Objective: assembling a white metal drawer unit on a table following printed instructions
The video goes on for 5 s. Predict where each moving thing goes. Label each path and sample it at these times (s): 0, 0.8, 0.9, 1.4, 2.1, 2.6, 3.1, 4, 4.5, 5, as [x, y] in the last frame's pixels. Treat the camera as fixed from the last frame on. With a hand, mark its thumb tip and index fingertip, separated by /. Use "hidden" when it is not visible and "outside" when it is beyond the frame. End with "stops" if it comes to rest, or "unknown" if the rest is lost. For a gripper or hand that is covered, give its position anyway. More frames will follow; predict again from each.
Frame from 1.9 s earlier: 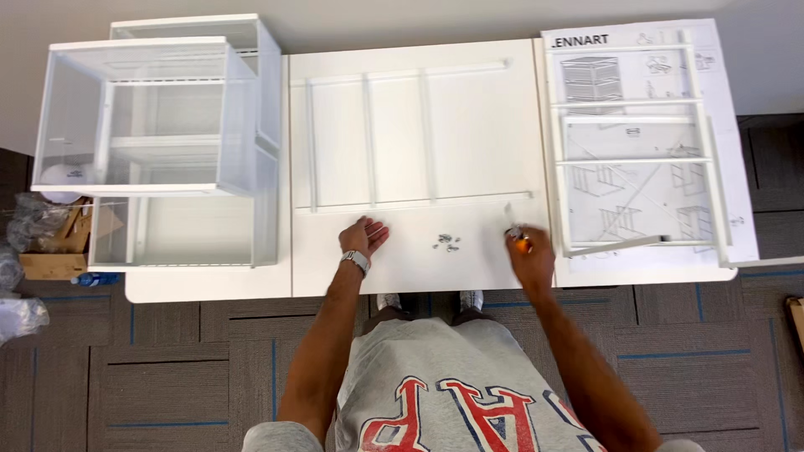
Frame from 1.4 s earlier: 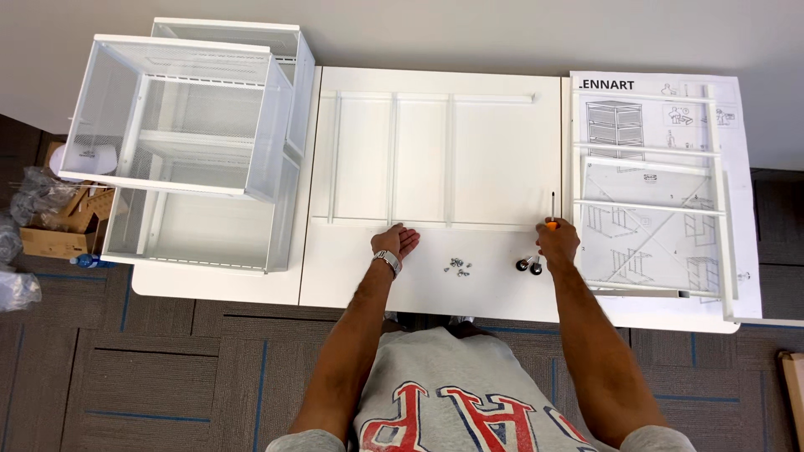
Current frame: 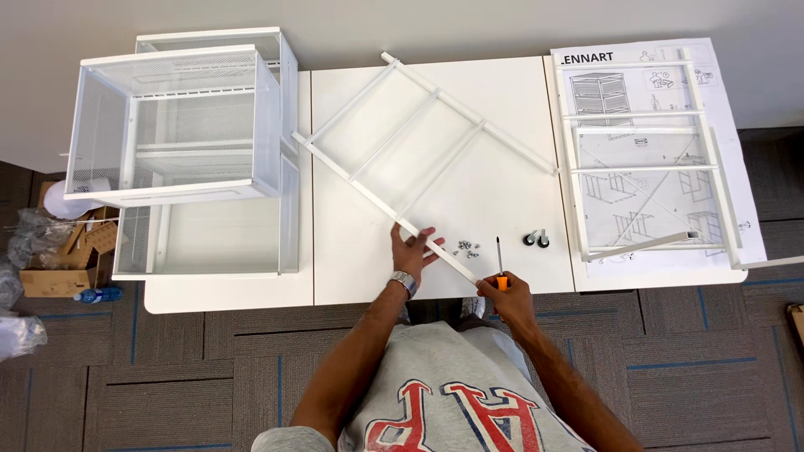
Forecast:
orange-handled screwdriver: [501, 276] [551, 243] [540, 245] [523, 255] [537, 265] [689, 311] [787, 274] [747, 269] [654, 261] [588, 273]
white ladder-like side frame: [394, 136] [402, 142] [407, 145] [432, 138] [438, 132] stops
white side frame with two attached crossbars: [632, 114] [632, 114] [632, 114] [632, 114] [632, 114] [632, 114] [656, 119] [635, 85] [533, 106] [464, 104]
left hand: [426, 229]/[400, 221] [372, 239]/[371, 228] [368, 238]/[367, 226] [380, 225]/[368, 213] [375, 222]/[365, 206] [511, 239]/[512, 207] [604, 248]/[594, 234] [563, 261]/[566, 261] [486, 292]/[487, 295] [402, 283]/[402, 287]
right hand: [479, 287]/[484, 286] [537, 224]/[533, 230] [523, 246]/[527, 243] [511, 260]/[519, 257] [525, 261]/[528, 262] [672, 298]/[681, 293] [759, 261]/[786, 251] [712, 260]/[723, 248] [640, 247]/[630, 241] [571, 274]/[566, 256]

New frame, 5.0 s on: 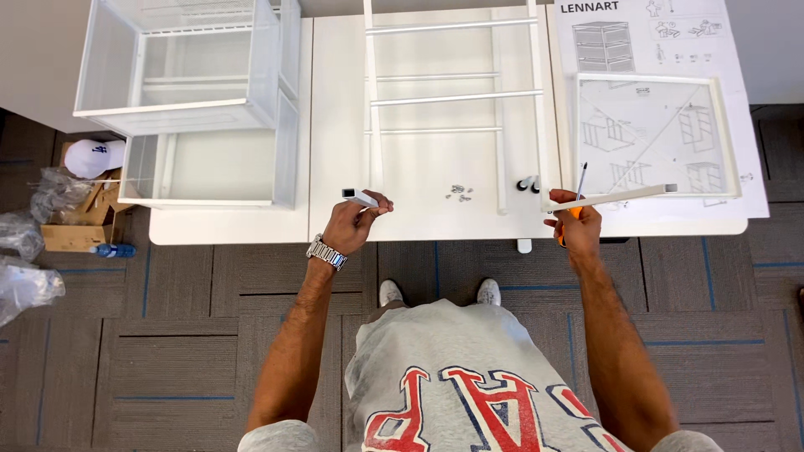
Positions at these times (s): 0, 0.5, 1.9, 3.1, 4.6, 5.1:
orange-handled screwdriver: [574, 210] [546, 213] [597, 188] [444, 134] [713, 105] [653, 145]
white side frame with two attached crossbars: [452, 26] [420, 29] [394, 23] [458, 5] [405, 7] outside
left hand: [386, 208]/[385, 211] [364, 204]/[363, 205] [340, 190]/[338, 193] [392, 165]/[392, 158] [373, 6]/[392, 23] [394, 4]/[404, 31]
right hand: [557, 211]/[553, 193] [518, 211]/[524, 194] [581, 177]/[579, 166] [392, 144]/[397, 106] [707, 84]/[743, 42] [645, 124]/[619, 108]

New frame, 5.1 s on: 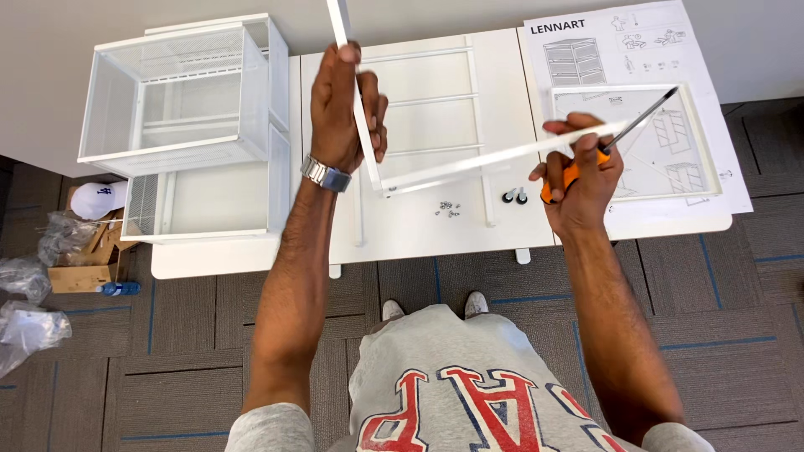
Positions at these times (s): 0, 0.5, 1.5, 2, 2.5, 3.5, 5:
orange-handled screwdriver: [603, 152] [573, 206] [519, 218] [493, 232] [470, 240] [500, 238] [515, 163]
white ladder-like side frame: [415, 100] [415, 100] [415, 100] [415, 100] [415, 100] [415, 100] [431, 95]
white side frame with two attached crossbars: [345, 31] [334, 39] [283, 67] [283, 75] [270, 81] [260, 81] [259, 99]
left hand: [350, 48]/[362, 70] [384, 172]/[378, 168] [357, 210]/[353, 207] [339, 209]/[335, 209] [320, 199]/[315, 202] [314, 197]/[311, 198] [312, 208]/[311, 213]
right hand: [591, 134]/[569, 121] [554, 195]/[544, 189] [495, 205]/[501, 202] [466, 232]/[474, 228] [443, 245]/[451, 239] [485, 231]/[484, 231] [500, 149]/[496, 156]

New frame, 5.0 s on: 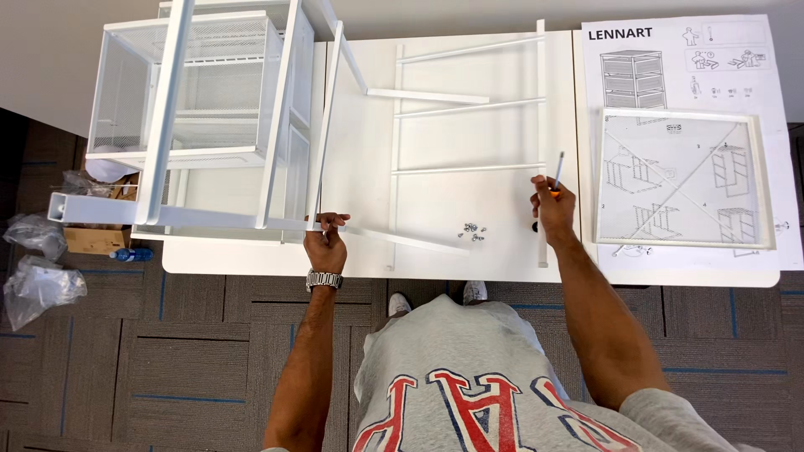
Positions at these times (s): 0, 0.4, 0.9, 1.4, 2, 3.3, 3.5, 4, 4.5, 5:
orange-handled screwdriver: [554, 191] [589, 201] [634, 216] [698, 225] [643, 211] [576, 213] [567, 213] [545, 214] [542, 216] hidden
white ladder-like side frame: [470, 107] [506, 102] [568, 82] [651, 74] [666, 85] [628, 59] [602, 66] [584, 78] [574, 82] [595, 91]
white side frame with two attached crossbars: [281, 100] [258, 93] [215, 96] [209, 89] [264, 81] [293, 78] [287, 72] [307, 76] [307, 79] [316, 78]
left hand: [330, 220]/[328, 227] [328, 216]/[322, 224] [328, 210]/[317, 218] [322, 225]/[315, 218] [338, 219]/[333, 223] [349, 213]/[348, 217] [349, 211]/[348, 214] [358, 209]/[358, 211] stops
right hand: [539, 175]/[533, 180] [572, 179]/[560, 185] [619, 189]/[606, 189] [689, 187]/[666, 198] [651, 187]/[617, 198] [558, 204]/[552, 201] [541, 204]/[537, 203] [529, 203]/[527, 202] [525, 205]/[523, 205] [539, 206]/[534, 206]

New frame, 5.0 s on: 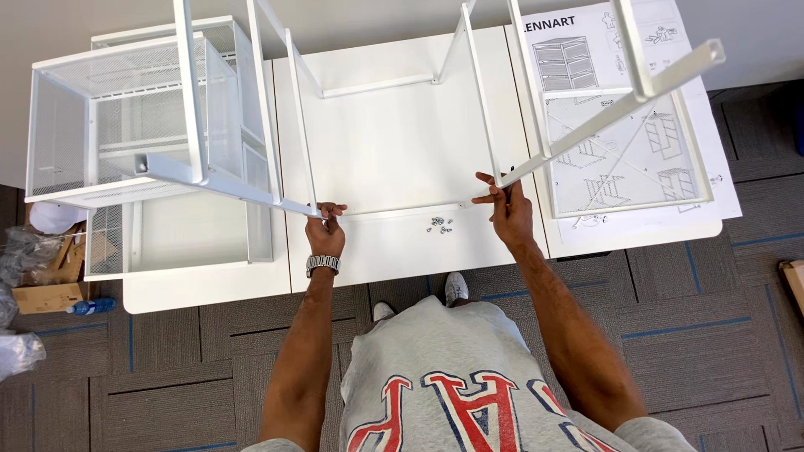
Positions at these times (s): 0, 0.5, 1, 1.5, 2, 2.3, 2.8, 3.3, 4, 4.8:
white ladder-like side frame: [528, 69] [519, 79] [501, 83] [511, 83] [511, 87] [503, 92] [520, 89] [499, 59] [501, 61] [475, 61]
white side frame with two attached crossbars: [263, 90] [278, 92] [284, 95] [283, 104] [277, 109] [279, 107] [279, 103] [281, 89] [284, 95] [267, 93]
left hand: [328, 214]/[329, 216] [336, 211]/[336, 218] [340, 220]/[343, 208] [343, 225]/[346, 228] [336, 228]/[336, 230] [339, 225]/[338, 229] [341, 224]/[341, 228] [347, 224]/[338, 215] [345, 222]/[343, 219] [338, 217]/[337, 220]
right hand: [495, 185]/[492, 186] [494, 191]/[490, 189] [482, 193]/[483, 191] [489, 193]/[487, 192] [485, 194]/[484, 192] [479, 194]/[477, 194] [487, 195]/[483, 197] [481, 198]/[480, 199] [472, 198]/[480, 203] [470, 209]/[479, 199]

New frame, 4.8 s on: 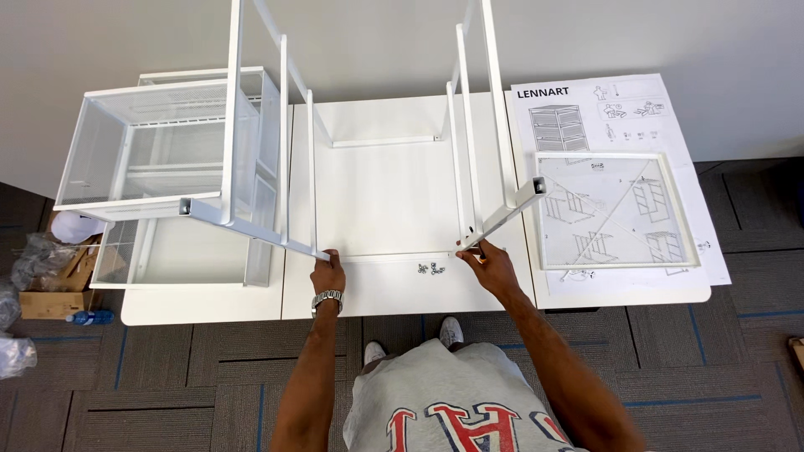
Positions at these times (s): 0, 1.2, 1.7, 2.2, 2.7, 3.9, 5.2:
orange-handled screwdriver: hidden [486, 243] [476, 255] [464, 263] [459, 259] [458, 253] [414, 247]
white ladder-like side frame: [469, 123] [461, 125] [477, 136] [491, 139] [477, 136] stops
white side frame with two attached crossbars: [284, 136] [283, 140] [296, 145] [317, 146] [297, 151] [299, 154] [320, 83]
left hand: [334, 251]/[334, 254] [344, 260]/[330, 252] [345, 259]/[330, 258] [339, 263]/[345, 264] [337, 258]/[330, 265] [335, 267]/[345, 263] [325, 205]/[317, 201]
right hand: [457, 254]/[467, 246] [473, 243]/[473, 232] [469, 267]/[471, 252] [444, 260]/[450, 257] [441, 260]/[446, 261] [441, 254]/[447, 261] [406, 256]/[409, 258]

